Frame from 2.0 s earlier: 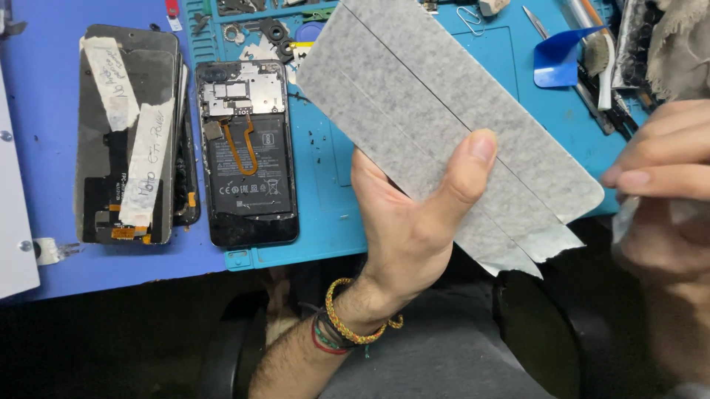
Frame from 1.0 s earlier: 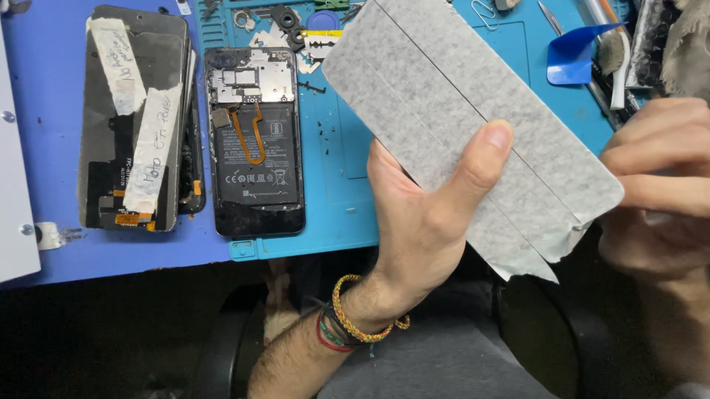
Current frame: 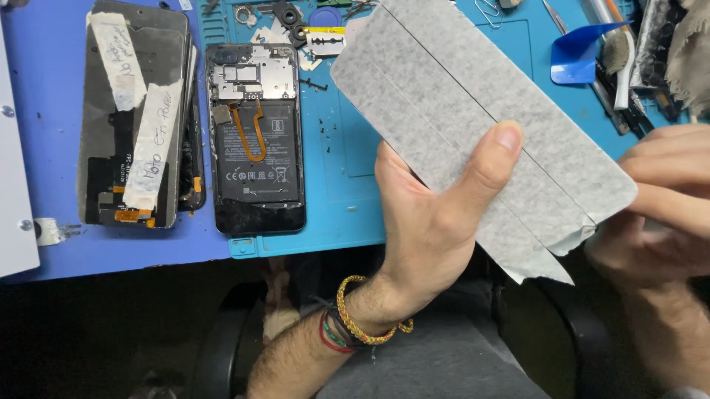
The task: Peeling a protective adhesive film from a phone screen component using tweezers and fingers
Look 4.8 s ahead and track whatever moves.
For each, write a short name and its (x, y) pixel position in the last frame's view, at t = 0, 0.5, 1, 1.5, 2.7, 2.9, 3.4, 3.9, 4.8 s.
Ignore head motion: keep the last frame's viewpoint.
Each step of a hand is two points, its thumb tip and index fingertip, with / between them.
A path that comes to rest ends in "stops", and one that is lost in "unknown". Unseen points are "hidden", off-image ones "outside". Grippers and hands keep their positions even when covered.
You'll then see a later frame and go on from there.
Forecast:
phone panel covered in white tape: (483, 127) (472, 124) (486, 134) (473, 125) (674, 102) (569, 214) (503, 220) stops
metal scalpel: hidden hidden hidden hidden outside outside (635, 160) (592, 144) (595, 137)
left hand: (509, 132)/(495, 140) (507, 134)/(488, 134) (510, 136)/(498, 147) (501, 132)/(488, 134) (495, 206)/(511, 159) (589, 209)/(557, 156) (544, 167)/(559, 152) (543, 182)/(568, 171) (543, 187)/(568, 164)
right hand: (624, 204)/(610, 204) (620, 187)/(612, 218) (626, 215)/(613, 207) (649, 194)/(652, 186) outside (641, 176)/outside (645, 123)/(618, 123) (564, 146)/(579, 108) (562, 170)/(592, 99)

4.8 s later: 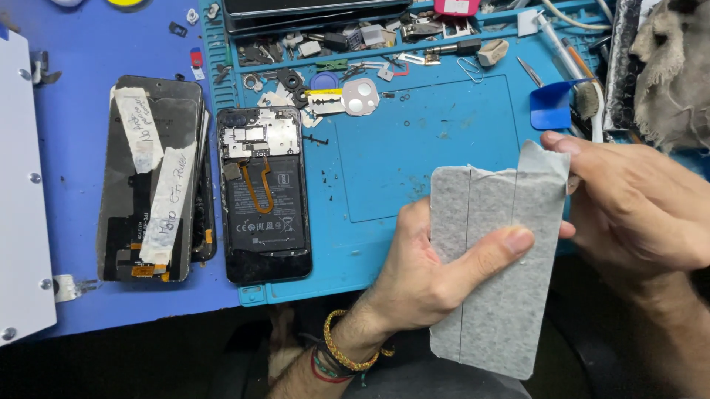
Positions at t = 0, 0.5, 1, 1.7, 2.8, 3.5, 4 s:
phone panel covered in white tape: (496, 269) (486, 264) (492, 267) (492, 250) (496, 271) (488, 263) (491, 268)
metal scalpel: (572, 185) (569, 181) (566, 176) (636, 115) (670, 108) (560, 187) (568, 189)
left hand: (528, 237)/(549, 213) (517, 225)/(542, 210) (524, 231)/(543, 211) (532, 233)/(551, 223) (539, 229)/(545, 212) (523, 222)/(542, 204) (527, 234)/(548, 226)
right hand: (546, 215)/(566, 151) (602, 149)/(594, 146) (542, 198)/(556, 151) (603, 140)/(586, 132) (607, 144)/(598, 82) (557, 181)/(563, 167) (568, 169)/(568, 163)

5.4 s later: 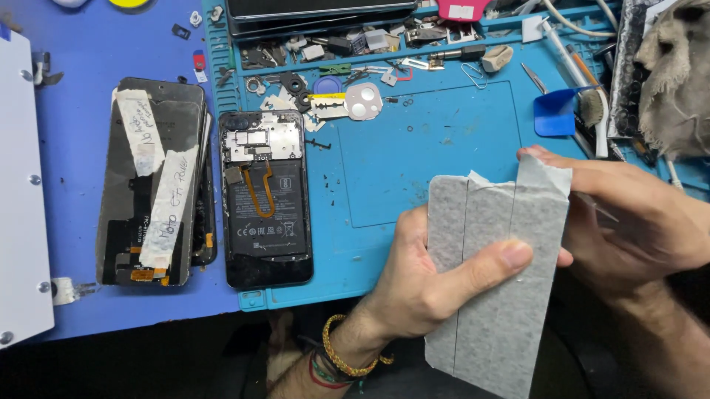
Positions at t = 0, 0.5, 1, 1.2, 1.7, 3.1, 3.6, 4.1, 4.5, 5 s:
phone panel covered in white tape: (493, 284) (505, 293) (498, 288) (500, 288) (491, 281) (528, 295) (527, 296) (531, 304) (523, 292) (517, 285)
metal scalpel: (605, 213) (603, 215) (601, 217) (585, 213) hidden (587, 205) (571, 218) (584, 230) (618, 138) (627, 185)
left hand: (528, 252)/(546, 235) (544, 285)/(559, 267) (531, 259)/(552, 242) (534, 261)/(555, 252) (527, 247)/(553, 242) (541, 252)/(533, 251) (541, 256)/(527, 256) (541, 267)/(526, 266) (540, 253)/(534, 252) (547, 246)/(517, 255)
right hand: (552, 195)/(543, 169) (547, 163)/(533, 152) (551, 187)/(569, 165) (545, 185)/(558, 159) (629, 120)/(618, 119) (557, 143)/(574, 186) (528, 162)/(571, 200) (537, 177)/(588, 208) (670, 120)/(575, 174) (574, 212)/(581, 227)

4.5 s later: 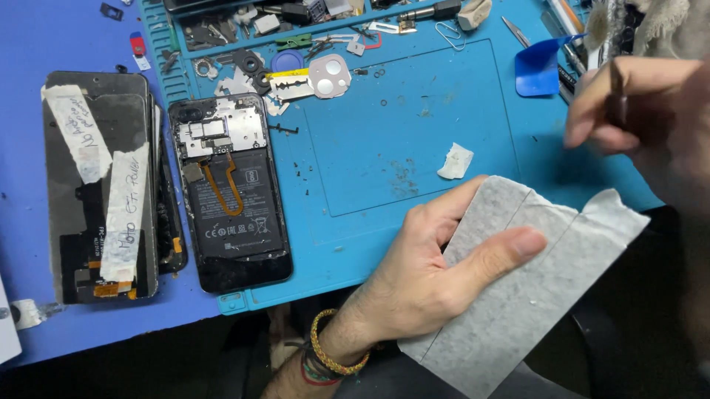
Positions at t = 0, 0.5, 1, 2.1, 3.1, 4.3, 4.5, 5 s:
phone panel covered in white tape: (519, 283) (512, 272) (519, 262) (494, 193) (517, 155) (491, 156) (510, 170) (522, 176)
metal scalpel: (618, 98) (630, 151) (607, 151) hidden (540, 136) (554, 140) (618, 152) outside
left hand: (536, 239)/(529, 236) (543, 230)/(511, 240) (550, 244)/(511, 236) (496, 192)/(455, 186) (558, 23)/outside (477, 15)/(478, 35) (527, 19)/(516, 50) (558, 36)/(557, 52)
right hand: (681, 73)/(570, 142) (571, 186)/(579, 201) (555, 188)/(575, 208) unknown

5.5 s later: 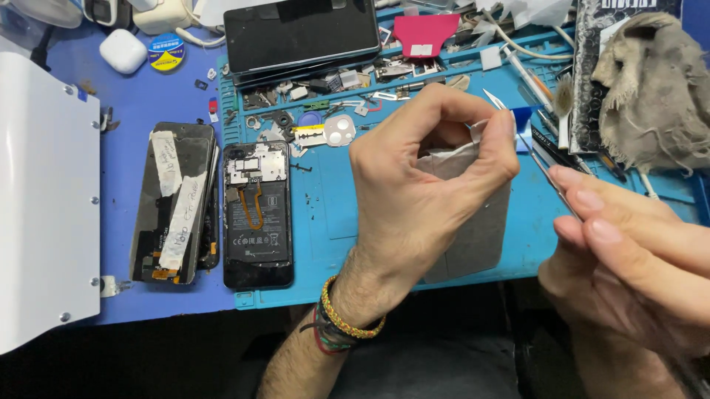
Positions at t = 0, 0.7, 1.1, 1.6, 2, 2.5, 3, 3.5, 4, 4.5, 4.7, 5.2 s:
phone panel covered in white tape: (464, 211) (487, 207) (481, 217) (481, 218) (486, 222) (488, 221) (488, 224) (485, 224) (485, 218) (505, 225) (509, 226) (511, 225)
metal scalpel: (577, 216) (577, 221) (607, 247) (599, 222) (598, 189) (604, 195) (623, 253) (621, 246) (653, 187) (613, 204) (609, 199) (613, 195)
left hand: (502, 116)/(492, 136) (534, 130)/(521, 150) (527, 125)/(510, 148) (531, 128)/(514, 151) (539, 132)/(522, 151) (539, 134)/(529, 144) (541, 138)/(531, 149) (546, 141)/(536, 150) (523, 130)/(515, 134) (556, 142)/(554, 143) (561, 144)/(559, 145) (569, 146)/(567, 143)
right hand: (574, 223)/(606, 228) (581, 240)/(599, 240) (577, 241)/(585, 223) (592, 259)/(597, 223) (590, 234)/(635, 202) (643, 241)/(649, 222) (592, 289)/(601, 224) (617, 308)/(616, 232) (700, 216)/(693, 216) (619, 268)/(660, 231) (630, 272)/(648, 221) (658, 239)/(646, 191)

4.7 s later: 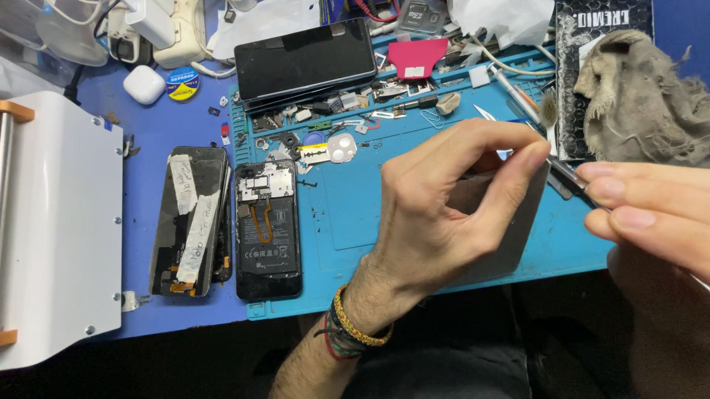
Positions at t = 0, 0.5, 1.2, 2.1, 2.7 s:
metal scalpel: (593, 199) (605, 197) (611, 226) (626, 177) (619, 194)
left hand: (537, 151)/(536, 151) (544, 152)/(542, 150) (542, 155)/(538, 153) (528, 149)/(527, 147) (532, 155)/(526, 165)
right hand: (619, 266)/(630, 218) (650, 237)/(635, 192) (612, 286)/(610, 211) (665, 238)/(689, 205) (653, 258)/(675, 216)

